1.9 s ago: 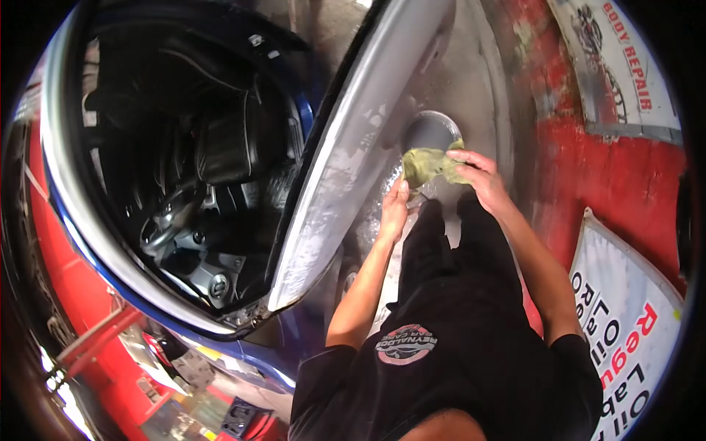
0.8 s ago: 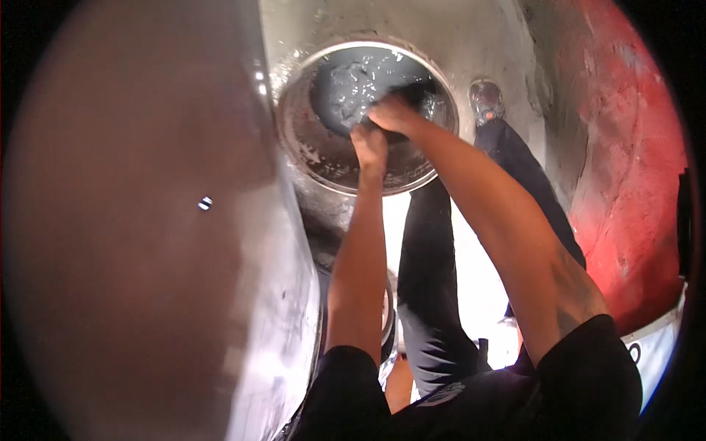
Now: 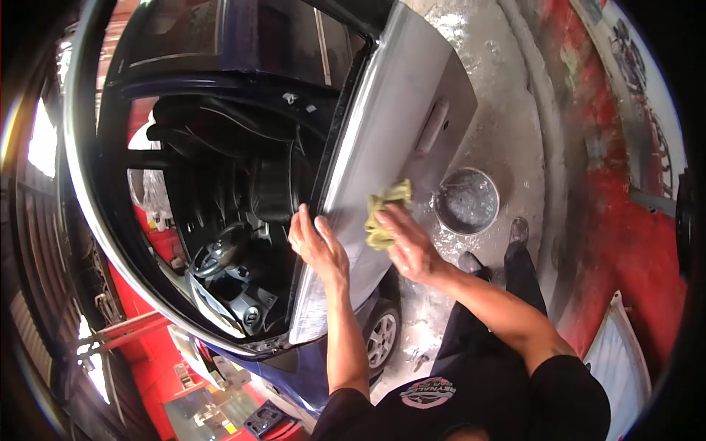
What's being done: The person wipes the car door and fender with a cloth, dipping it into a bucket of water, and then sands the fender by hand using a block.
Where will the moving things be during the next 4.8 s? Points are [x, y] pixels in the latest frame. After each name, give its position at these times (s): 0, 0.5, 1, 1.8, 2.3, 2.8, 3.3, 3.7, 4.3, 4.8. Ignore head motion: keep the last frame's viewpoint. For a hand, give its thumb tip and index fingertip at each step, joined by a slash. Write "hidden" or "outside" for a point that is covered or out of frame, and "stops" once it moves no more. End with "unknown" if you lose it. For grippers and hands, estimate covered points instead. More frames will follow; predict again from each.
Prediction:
yellow-green cloth: [384, 212] [391, 51] outside [452, 58] [325, 191] [306, 219] [314, 225] [292, 326] [292, 339] [336, 284]
gray primed car door: [381, 176] [376, 186] [373, 184] [377, 185] [374, 213] [356, 243] [355, 247] [361, 242] [358, 253] [356, 249]
left hand: [320, 219]/[304, 207] [321, 221]/[307, 207] [323, 222]/[306, 206] [307, 194]/[313, 184] [281, 204]/[280, 186] [343, 222]/[307, 216] [329, 231]/[307, 235] [298, 326]/[290, 330] [291, 334]/[291, 338] [333, 274]/[340, 284]
right hand: [392, 244]/[382, 214] [363, 70]/[386, 31] outside [426, 69]/[432, 52] [331, 220]/[310, 204] [305, 200]/[296, 191] [292, 161]/[313, 146] [292, 166]/[308, 149] [294, 229]/[306, 209] [293, 228]/[308, 207]

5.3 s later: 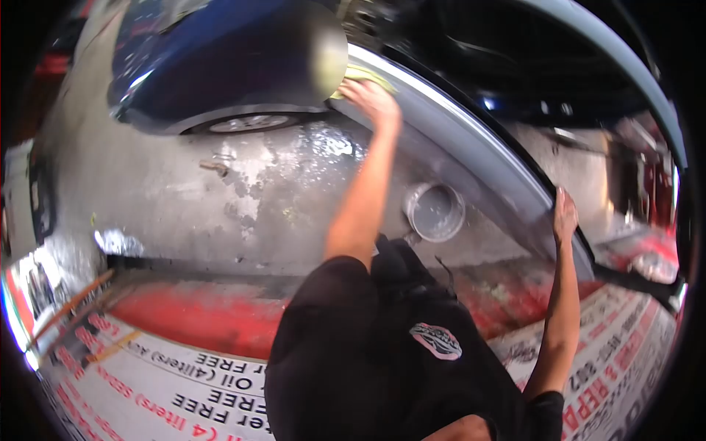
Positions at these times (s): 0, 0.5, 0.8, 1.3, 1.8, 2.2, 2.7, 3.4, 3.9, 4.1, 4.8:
yellow-green cloth: [355, 78] [504, 197] [523, 207] [407, 92] [359, 53] [362, 57] [466, 83] [528, 105] [580, 136] [569, 132] [328, 99]
gray primed car door: [463, 149] [463, 154] [446, 145] [459, 138] [470, 127] [467, 100] [455, 85] [479, 46] stops
left hand: [370, 84]/[355, 79] [518, 195]/[503, 196] [525, 199]/[528, 199] [425, 90]/[407, 86] [368, 60]/[355, 48] [373, 70]/[364, 58] [447, 98]/[457, 96] [518, 108]/[524, 107] [575, 136]/[580, 137] [562, 132]/[564, 128] [311, 101]/[317, 99]
right hand: [561, 192]/[560, 188] [561, 189]/[558, 190] [562, 190]/[562, 185] [567, 170]/[574, 153] [572, 139]/[581, 124] [567, 98]/[575, 86] [571, 112]/[584, 98] [399, 334]/[399, 334] [395, 299]/[393, 298] [398, 303]/[396, 301] [398, 318]/[394, 314]

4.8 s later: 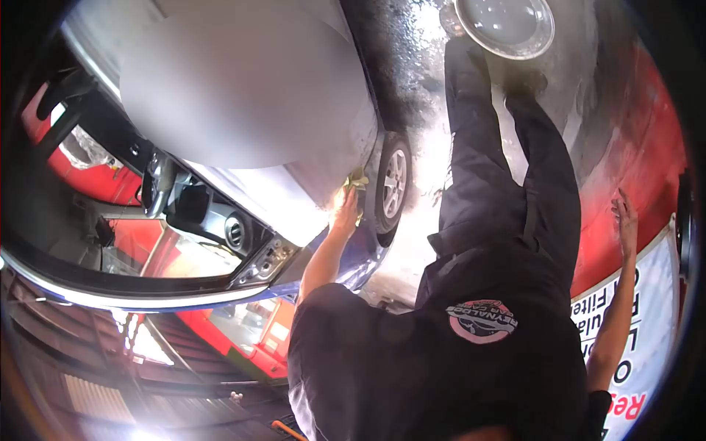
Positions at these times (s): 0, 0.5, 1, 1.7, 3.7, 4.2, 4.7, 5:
yellow-green cloth: [353, 187] [355, 106] outside [360, 110] outside hidden outside outside
left hand: [353, 212]/[353, 198] [351, 113]/[353, 97] unknown
right hand: [621, 199]/[618, 190] [606, 200]/[606, 189] [570, 216]/[570, 208] [573, 207]/[574, 200] unknown

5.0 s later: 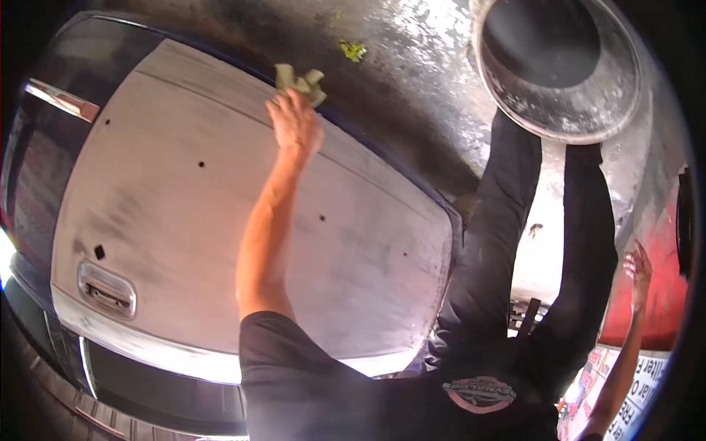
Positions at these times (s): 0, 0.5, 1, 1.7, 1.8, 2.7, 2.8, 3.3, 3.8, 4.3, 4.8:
yellow-green cloth: [299, 85] [452, 200] [398, 141] [446, 183] [460, 199] [451, 289] [450, 288] [479, 376] outside outside [542, 401]
left hand: [309, 114]/[297, 94] [452, 221]/[448, 206] [399, 157]/[394, 147] [447, 186]/[439, 182] [460, 210]/[455, 204] [448, 308]/[449, 297] [444, 305]/[447, 297] [453, 380]/[465, 381] outside outside outside
right hand: [638, 252]/[638, 240] [660, 261]/[659, 248] [647, 267]/[647, 256] [644, 247]/[644, 238] [648, 252]/[648, 243] [650, 264]/[649, 250] [646, 269]/[646, 255] [519, 417]/[515, 415] outside outside outside

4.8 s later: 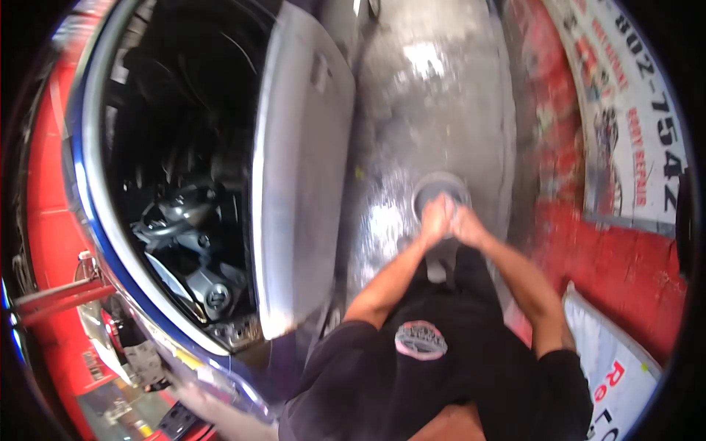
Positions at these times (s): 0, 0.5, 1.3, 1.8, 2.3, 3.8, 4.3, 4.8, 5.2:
yellow-green cloth: [451, 225] [445, 213] hidden hidden [428, 205] [438, 197] [447, 199] [439, 206] [441, 195]
left hand: [451, 200]/[446, 203] [439, 204]/[437, 209] [431, 207]/[433, 212] [436, 204]/[440, 209] [428, 207]/[436, 207] [431, 214]/[424, 211] [438, 207]/[437, 200] [443, 200]/[440, 195] [443, 197]/[439, 194]
right hand: [446, 225]/[447, 217] [449, 215]/[442, 199] [438, 209]/[440, 204] [433, 204]/[438, 206] [431, 203]/[431, 201] [451, 197]/[451, 193] [462, 198]/[459, 195] [437, 201]/[439, 212] [447, 191]/[438, 198]

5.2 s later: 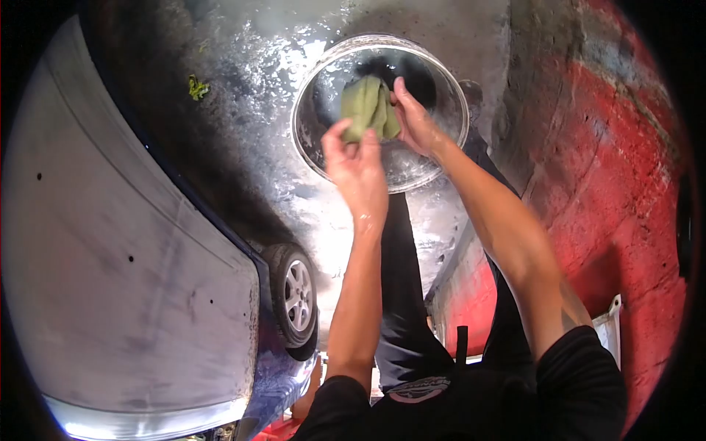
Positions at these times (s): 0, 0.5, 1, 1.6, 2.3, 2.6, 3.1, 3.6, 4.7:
yellow-green cloth: [367, 108] [378, 109] [379, 137] [387, 142] [384, 140] [384, 137] [384, 168] [409, 326] hidden
left hand: [374, 135]/[358, 123] [368, 144]/[362, 104] [369, 144]/[369, 123] [373, 156]/[371, 125] [379, 146]/[370, 133] [393, 145]/[392, 146] [387, 162]/[384, 158] [309, 187]/[491, 255] [386, 85]/[389, 99]
right hand: [387, 83]/[364, 102] [381, 115]/[384, 116] [389, 153]/[394, 145] [393, 155]/[393, 142] [391, 145]/[389, 132] [385, 137]/[380, 125] [400, 174]/[392, 155] [414, 355]/[393, 376] [366, 155]/[375, 148]

